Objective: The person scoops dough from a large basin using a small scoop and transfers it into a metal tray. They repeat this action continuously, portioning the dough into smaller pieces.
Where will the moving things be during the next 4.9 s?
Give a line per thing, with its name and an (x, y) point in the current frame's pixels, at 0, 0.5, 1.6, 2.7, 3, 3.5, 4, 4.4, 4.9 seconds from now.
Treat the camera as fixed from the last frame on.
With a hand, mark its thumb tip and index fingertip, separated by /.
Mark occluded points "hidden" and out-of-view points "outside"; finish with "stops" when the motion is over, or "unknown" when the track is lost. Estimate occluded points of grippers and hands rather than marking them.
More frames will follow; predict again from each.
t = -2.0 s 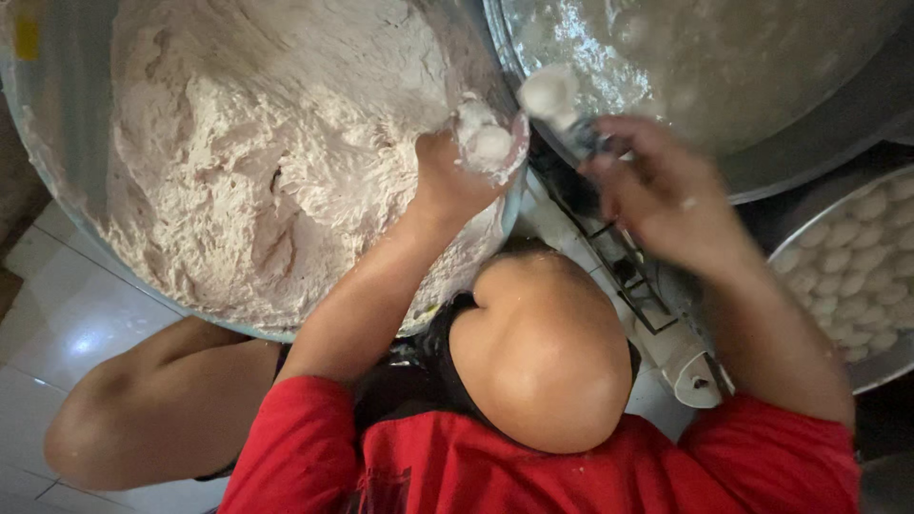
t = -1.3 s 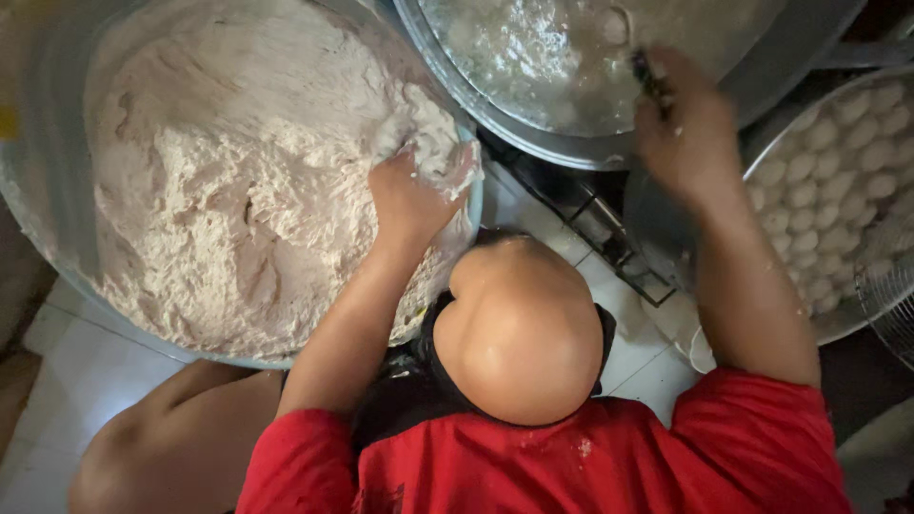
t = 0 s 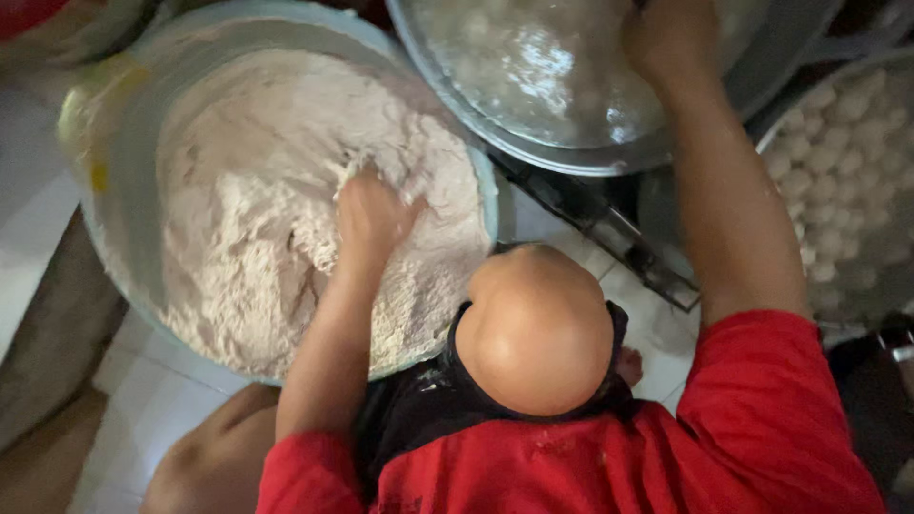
small white scoop with black handle: (560, 110) (638, 42) (619, 93) (631, 70) (533, 156) (540, 152) (594, 112) (501, 187) (631, 88)
handful of pale dough: (368, 171) (409, 151) (433, 152) (442, 159) (451, 175) (443, 168) (453, 176) (467, 179) (452, 173)
left hand: (433, 189)/(384, 183) (444, 158)/(417, 153) (475, 159)/(458, 156) (480, 171)/(457, 173) (480, 168)/(459, 158) (484, 169)/(460, 170) (476, 166)/(461, 159) (491, 178)/(476, 171) (489, 180)/(457, 192)

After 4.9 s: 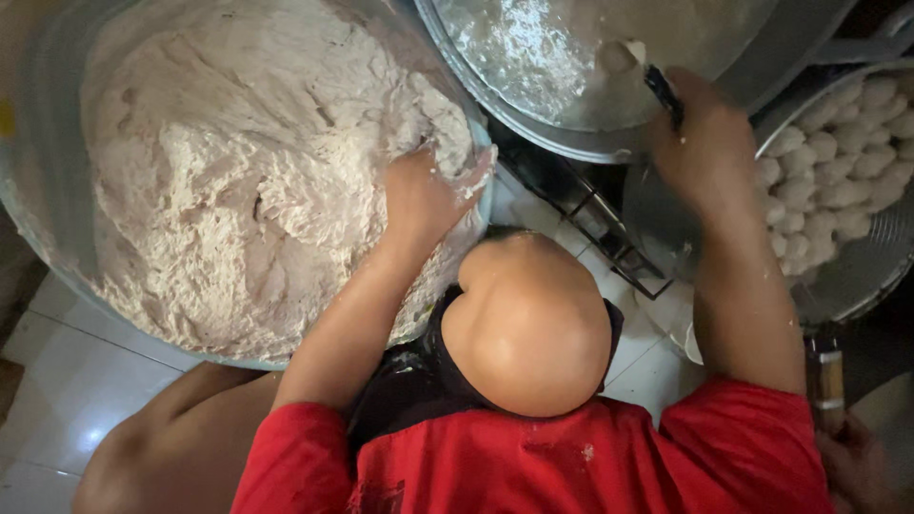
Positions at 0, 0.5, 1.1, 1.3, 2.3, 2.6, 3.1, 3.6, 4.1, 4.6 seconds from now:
small white scoop with black handle: (650, 74) (514, 162) (638, 51) (662, 30) (564, 122) (592, 95) (507, 162) (654, 58) (496, 156) outside
handful of pale dough: (450, 147) (459, 157) (420, 83) (437, 119) (449, 133) (452, 136) (462, 143) (452, 141) (450, 139) (300, 12)
left hand: (489, 159)/(453, 169) (485, 164)/(468, 149) (461, 109)/(410, 97) (466, 139)/(432, 119) (483, 145)/(454, 136) (474, 154)/(475, 136) (494, 151)/(469, 138) (483, 145)/(472, 149) (485, 150)/(469, 139) (357, 14)/(306, 10)
right hand: (671, 113)/(672, 74) (540, 193)/(531, 154) (643, 98)/(653, 55) (682, 71)/(695, 30) (585, 160)/(581, 119) (606, 124)/(599, 85) (534, 189)/(520, 157) (664, 88)/(669, 56) (519, 187)/(506, 145) outside

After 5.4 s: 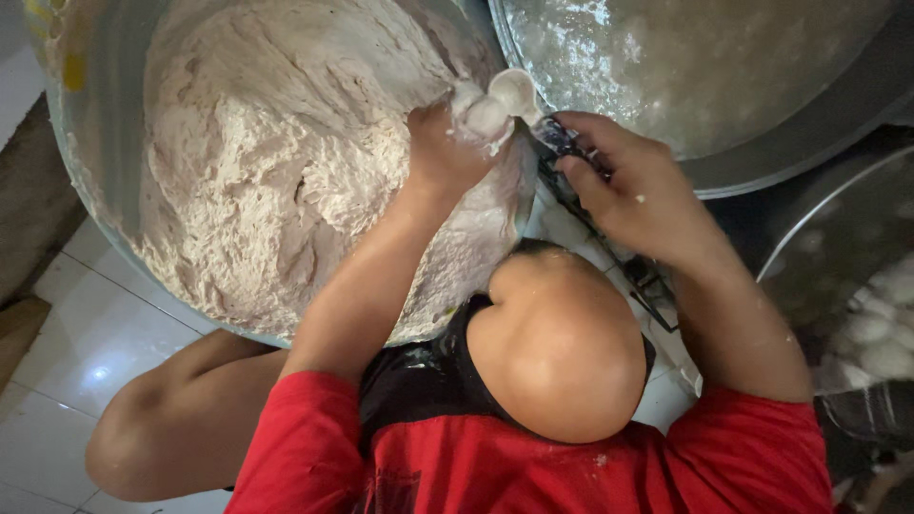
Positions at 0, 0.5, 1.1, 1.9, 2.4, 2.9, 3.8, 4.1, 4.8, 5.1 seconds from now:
small white scoop with black handle: (541, 124) (589, 9) (517, 129) (542, 100) (536, 76) outside outside (539, 89) outside (597, 55)
handful of pale dough: (481, 117) (476, 109) (470, 109) (465, 120) (402, 124) (463, 108) (473, 108) (461, 116) (472, 109) (464, 120)
left hand: (516, 122)/(486, 102) (509, 113)/(484, 109) (507, 116)/(489, 100) (498, 119)/(477, 102) (467, 132)/(420, 134) (491, 125)/(464, 98) (502, 122)/(472, 110) (495, 112)/(473, 98) (510, 123)/(487, 122) (499, 121)/(482, 108)
right hand: (566, 168)/(558, 123) (605, 52)/(601, 1) (551, 157)/(534, 121) (578, 128)/(566, 90) (576, 99)/(560, 86) outside (606, 29)/outside (579, 118)/(566, 84) (683, 2)/outside (632, 91)/(615, 68)

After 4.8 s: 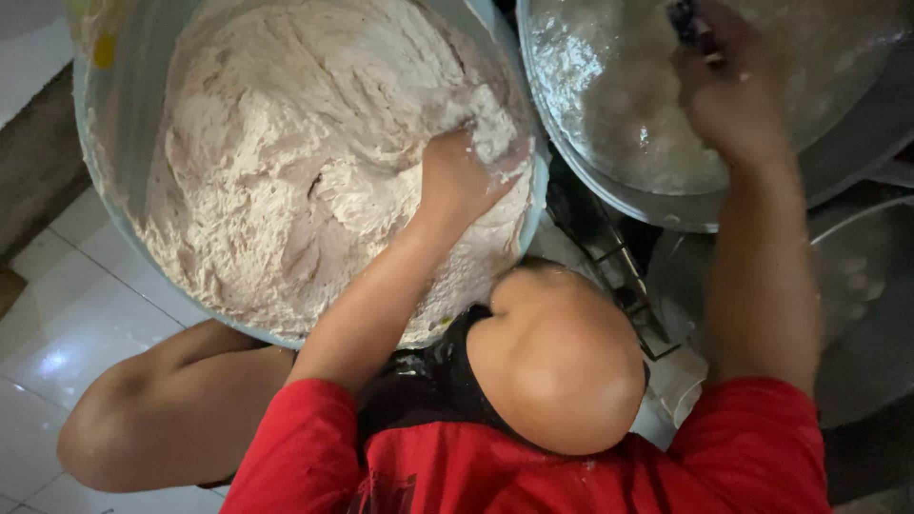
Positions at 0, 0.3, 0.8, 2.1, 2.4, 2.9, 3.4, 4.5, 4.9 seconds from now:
small white scoop with black handle: (683, 17) (611, 92) (550, 139) (683, 9) outside (541, 135) (665, 29) (695, 22) (534, 143)
handful of pale dough: (490, 128) (481, 138) (485, 132) (310, 13) (452, 69) (486, 121) (492, 119) (482, 125) (492, 129)
left hand: (524, 146)/(502, 142) (514, 143)/(499, 129) (522, 152)/(496, 142) (370, 10)/(311, 10) (485, 88)/(461, 56) (519, 139)/(499, 109) (519, 127)/(490, 130) (512, 140)/(500, 121) (517, 134)/(507, 127)
right hand: (693, 52)/(702, 5) (642, 127)/(627, 105) (591, 163)/(570, 124) (674, 48)/(674, 28) outside (574, 167)/(562, 130) (670, 49)/(664, 17) (687, 37)/(684, 23) (567, 176)/(556, 144)

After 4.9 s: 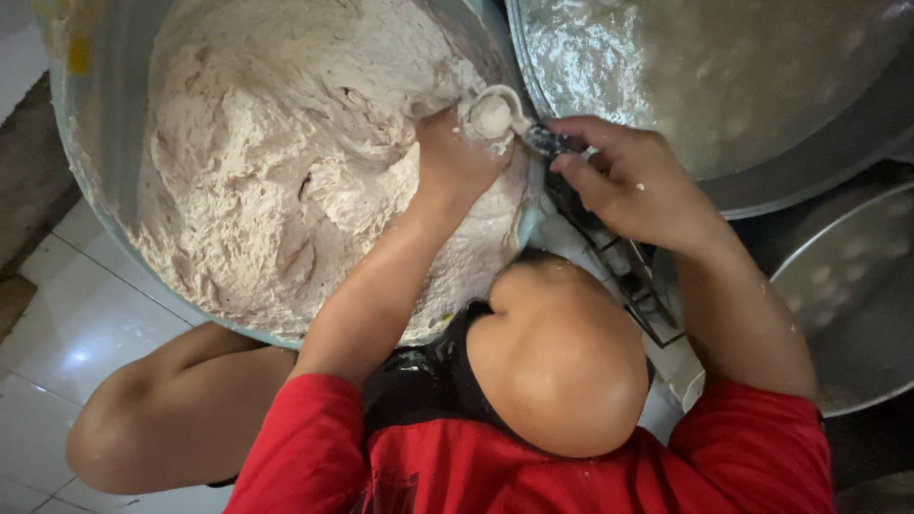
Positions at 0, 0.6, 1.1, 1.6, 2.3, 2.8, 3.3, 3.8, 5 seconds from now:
small white scoop with black handle: (530, 131) outside (529, 158) (734, 58) (561, 177) (642, 156) (554, 175) (647, 96) (646, 90)
handful of pale dough: (486, 117) (482, 129) (488, 139) (491, 147) (505, 162) (510, 165) (506, 161) (512, 161) (504, 167)
left hand: (513, 121)/(502, 114) (515, 136)/(499, 132) (516, 144)/(506, 130) (510, 168)/(480, 147) (533, 168)/(520, 158) (537, 169)/(513, 163) (534, 167)/(521, 152) (539, 172)/(510, 174) (537, 171)/(511, 161)
right hand: (565, 165)/(552, 132) (653, 23)/outside (562, 185)/(547, 159) (724, 110)/(739, 71) (590, 214)/(584, 175) (657, 191)/(665, 150) (580, 214)/(576, 175) (659, 137)/(663, 93) (651, 128)/(659, 72)

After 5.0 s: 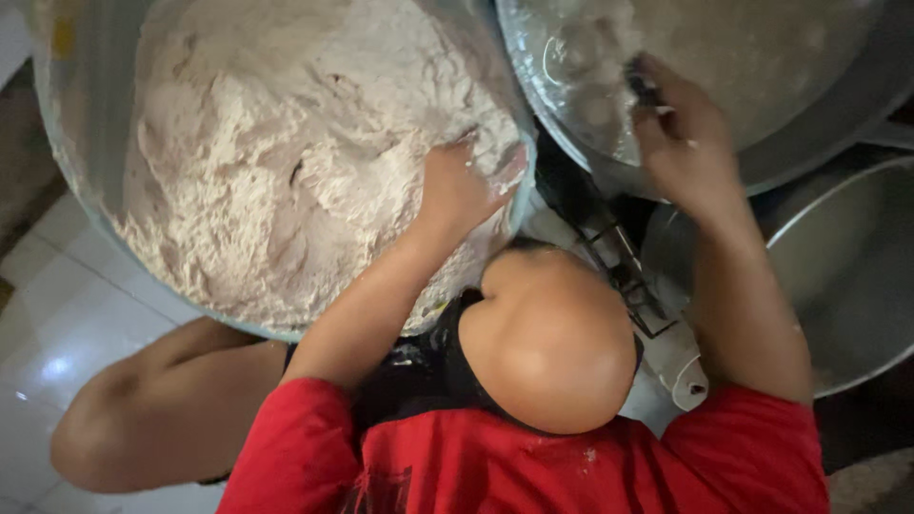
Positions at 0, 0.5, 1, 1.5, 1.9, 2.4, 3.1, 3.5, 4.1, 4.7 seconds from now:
small white scoop with black handle: (631, 71) (536, 177) (737, 53) (577, 153) (546, 176) (734, 108) (583, 165) (723, 107) (556, 176) (733, 64)
handful of pale dough: (493, 150) (502, 153) (446, 40) (486, 144) (502, 138) (495, 143) (500, 139) (500, 146) (509, 143) (476, 138)
left hand: (525, 153)/(500, 145) (528, 160)/(510, 145) (501, 69)/(465, 48) (521, 145)/(505, 134) (531, 159)/(510, 140) (526, 146)/(508, 144) (536, 153)/(511, 147) (530, 147)/(517, 150) (523, 152)/(509, 142) (503, 164)/(484, 141)
right hand: (636, 109)/(643, 53) (561, 204)/(547, 173) (752, 112)/(764, 71) (619, 182)/(606, 155) (578, 208)/(563, 174) (715, 150)/(725, 111) (615, 199)/(608, 157) (703, 154)/(711, 119) (580, 210)/(568, 176) (742, 112)/(763, 73)

